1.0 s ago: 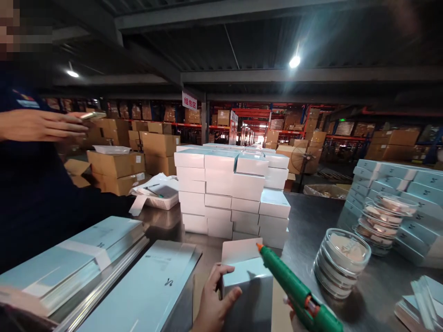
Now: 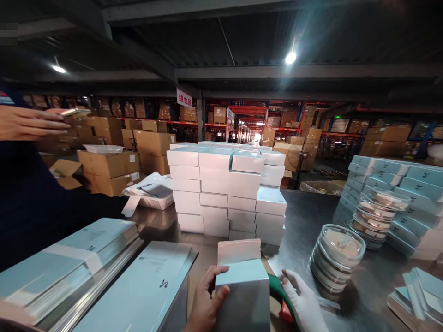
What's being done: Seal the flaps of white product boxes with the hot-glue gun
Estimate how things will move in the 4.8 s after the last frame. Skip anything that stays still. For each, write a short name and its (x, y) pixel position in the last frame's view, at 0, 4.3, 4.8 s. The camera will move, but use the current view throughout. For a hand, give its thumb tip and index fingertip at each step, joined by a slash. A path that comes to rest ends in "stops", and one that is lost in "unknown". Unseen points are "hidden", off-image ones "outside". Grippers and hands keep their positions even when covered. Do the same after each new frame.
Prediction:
white and light-blue product box: (242, 293) (248, 278) (253, 278)
left hand: (227, 285)/(228, 271) (236, 276)/(231, 257) (244, 286)/(236, 264)

